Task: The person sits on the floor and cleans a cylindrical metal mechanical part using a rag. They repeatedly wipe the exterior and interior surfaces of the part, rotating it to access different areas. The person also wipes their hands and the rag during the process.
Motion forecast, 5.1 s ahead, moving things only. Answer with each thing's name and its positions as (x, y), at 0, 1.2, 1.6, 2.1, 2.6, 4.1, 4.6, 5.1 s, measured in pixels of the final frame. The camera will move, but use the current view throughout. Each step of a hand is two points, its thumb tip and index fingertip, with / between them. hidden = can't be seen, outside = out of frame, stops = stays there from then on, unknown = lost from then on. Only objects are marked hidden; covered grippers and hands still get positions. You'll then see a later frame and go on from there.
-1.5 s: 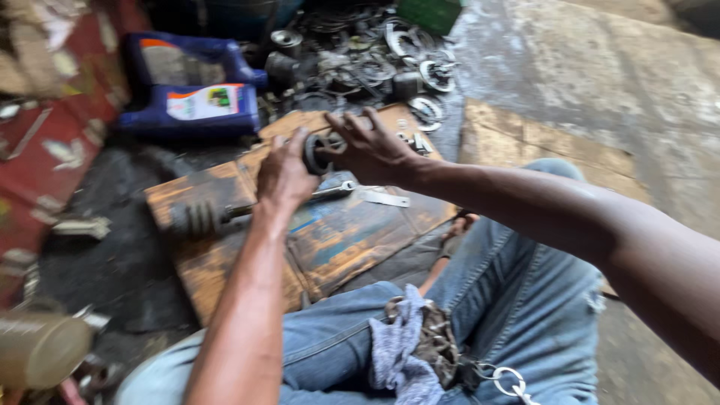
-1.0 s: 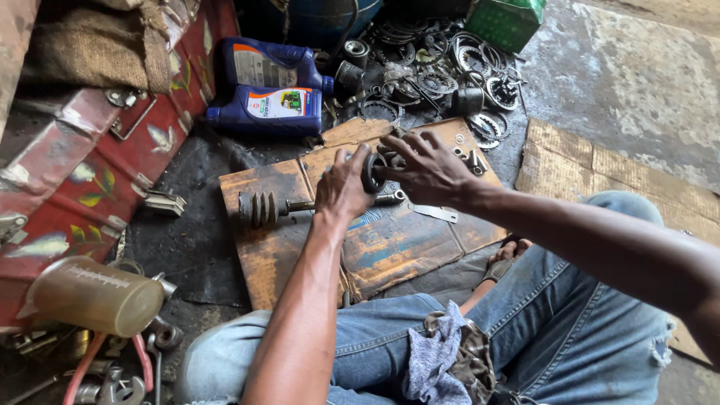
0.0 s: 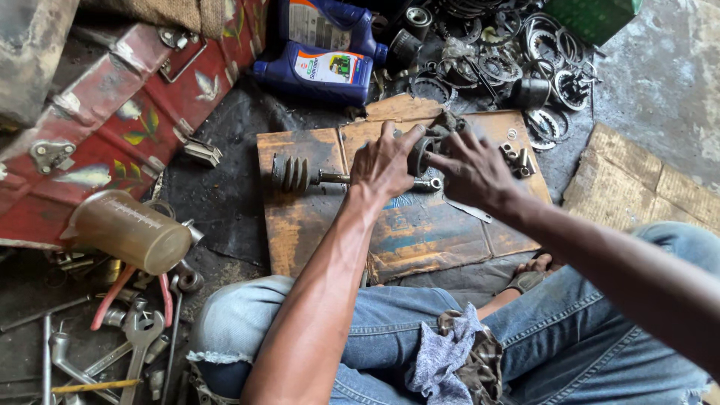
cylindrical metal sleeve: (414, 155) (379, 144) (373, 132) (373, 130) (383, 137) (413, 151) (401, 163) (387, 145)
left hand: (405, 169)/(420, 129) (385, 153)/(371, 122) (388, 147)/(362, 113) (386, 141)/(364, 112) (392, 154)/(377, 119) (413, 173)/(409, 128) (378, 170)/(398, 130) (368, 144)/(384, 119)
right hand: (455, 176)/(425, 156) (453, 190)/(443, 139) (443, 176)/(442, 127) (426, 149)/(419, 140) (433, 155)/(431, 128) (460, 195)/(420, 157) (426, 223)/(404, 175) (428, 184)/(397, 162)

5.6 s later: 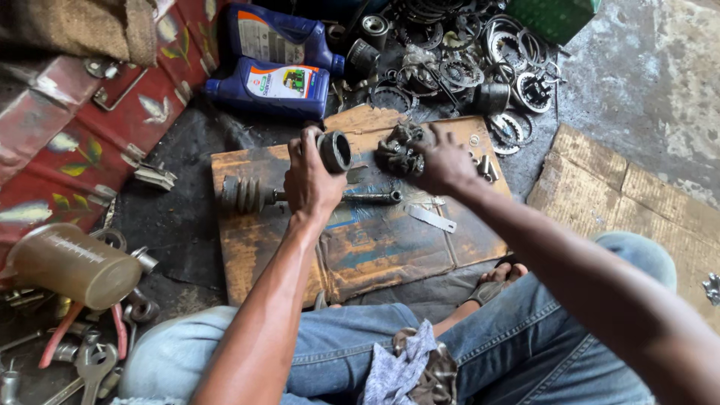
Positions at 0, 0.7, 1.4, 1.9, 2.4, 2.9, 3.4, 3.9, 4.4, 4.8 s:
cylindrical metal sleeve: (330, 152) (350, 161) (357, 166) (349, 174) (349, 183) (356, 185) (368, 179) (337, 162) (330, 161) (336, 163)
left hand: (345, 162)/(317, 132) (377, 180)/(341, 129) (380, 192)/(355, 138) (374, 196)/(348, 151) (362, 211)/(359, 163) (360, 217)/(360, 165) (360, 193)/(372, 155) (338, 164)/(326, 132) (343, 179)/(317, 138) (344, 179)/(324, 141)
right hand: (407, 181)/(410, 147) (405, 170)/(413, 150) (413, 187)/(411, 174) (405, 191)/(401, 176) (402, 194)/(366, 180) (393, 190)/(362, 183) (397, 221)/(371, 180) (356, 215)/(341, 169) (422, 195)/(414, 168) (394, 162)/(410, 171)

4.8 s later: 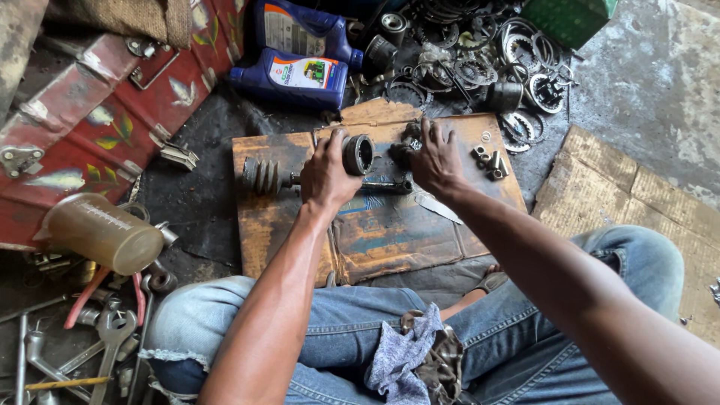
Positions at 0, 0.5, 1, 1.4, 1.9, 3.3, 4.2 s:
cylindrical metal sleeve: (354, 155) (356, 155) (368, 179) (374, 196) (376, 211) (363, 178) (351, 140)
left hand: (362, 171)/(344, 133) (361, 176)/(349, 133) (372, 201)/(370, 157) (371, 227)/(373, 179) (382, 242)/(374, 189) (370, 209)/(377, 168) (345, 143)/(350, 117)
right hand: (410, 157)/(425, 167) (408, 167)/(426, 149) (408, 189)/(380, 178) (414, 186)/(376, 201) (392, 205)/(374, 201) (393, 197)/(366, 183) (360, 207)/(335, 154)

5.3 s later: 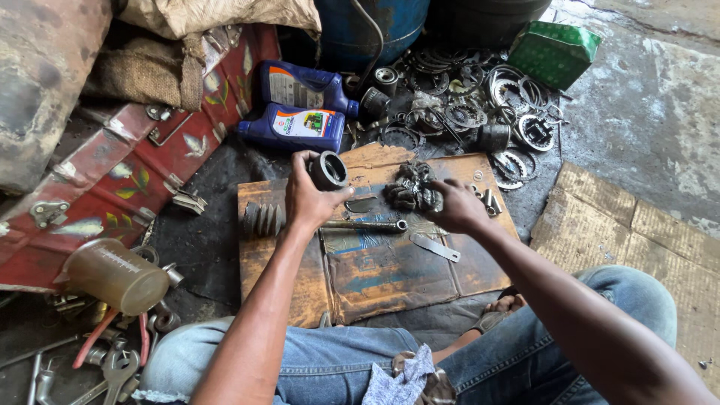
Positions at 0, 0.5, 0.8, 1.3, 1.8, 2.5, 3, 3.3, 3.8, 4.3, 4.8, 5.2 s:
cylindrical metal sleeve: (327, 172) (335, 169) (338, 171) (358, 174) (356, 190) (372, 195) (371, 197) (371, 191) (363, 189) stops
left hand: (351, 190)/(316, 161) (357, 189)/(324, 158) (360, 194)/(328, 160) (365, 210)/(352, 160) (370, 213)/(349, 165) (382, 217)/(379, 178) (381, 223)/(374, 182) (379, 217)/(371, 177) (372, 214)/(366, 174) (367, 211)/(363, 175) (360, 203)/(366, 177) (361, 189)/(369, 177)
right hand: (420, 215)/(429, 182) (426, 189)/(428, 182) (437, 186)/(442, 185) (425, 192)/(444, 183) (409, 208)/(409, 193) (412, 217)/(388, 196) (415, 194)/(376, 197) (405, 191)/(380, 191) (390, 231)/(372, 198) (389, 248)/(364, 200) (368, 254)/(346, 220) (372, 246)/(347, 216)

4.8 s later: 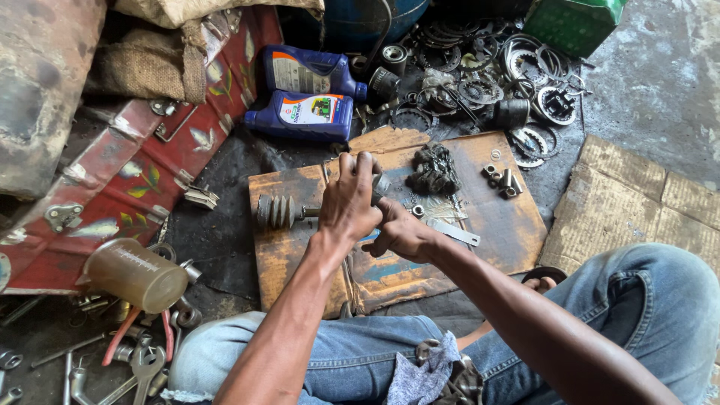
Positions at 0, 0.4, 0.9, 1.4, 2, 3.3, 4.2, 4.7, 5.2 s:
cylindrical metal sleeve: (371, 186) (369, 180) (349, 172) (338, 174) (341, 170) (354, 165) (348, 184) (369, 192) (378, 188)
left hand: (365, 197)/(370, 170) (366, 182)/(373, 169) (348, 187)/(344, 161) (357, 191)/(328, 162) (364, 187)/(329, 159) (367, 170)/(346, 149) (333, 155)/(342, 163) (363, 170)/(358, 161) (378, 179)/(377, 154)
right hand: (375, 248)/(352, 214) (380, 240)/(352, 211) (374, 231)/(348, 181) (424, 216)/(413, 182) (425, 198)/(417, 161) (443, 186)/(449, 182) (399, 213)/(402, 196) (385, 218)/(377, 200) (417, 194)/(392, 187)

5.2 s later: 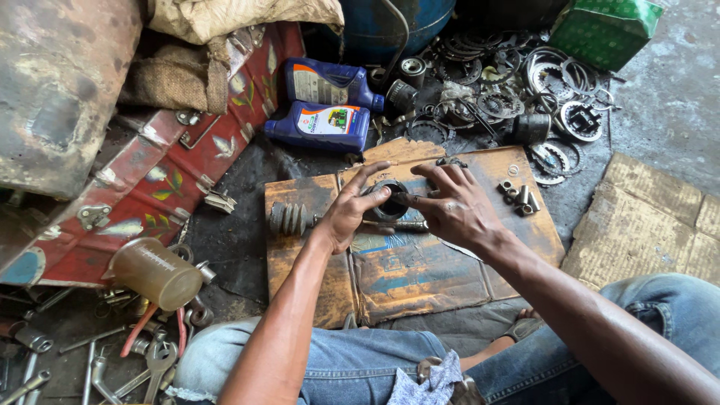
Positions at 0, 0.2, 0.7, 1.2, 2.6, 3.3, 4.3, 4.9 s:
cylindrical metal sleeve: (387, 200) (389, 201) (385, 197) (387, 197) (380, 207) (368, 182) (345, 177) (369, 214)
left hand: (387, 192)/(388, 166) (389, 192)/(402, 184) (408, 215)/(400, 188) (406, 226)/(400, 190) (376, 225)/(394, 198) (367, 197)/(387, 183) (363, 186)/(345, 164) (374, 243)/(384, 210)
right hand: (427, 208)/(401, 200) (428, 203)/(406, 200) (440, 211)/(405, 201) (423, 208)/(397, 210) (406, 257)/(385, 213) (386, 249)/(356, 186) (464, 214)/(461, 182) (463, 208)/(469, 208)

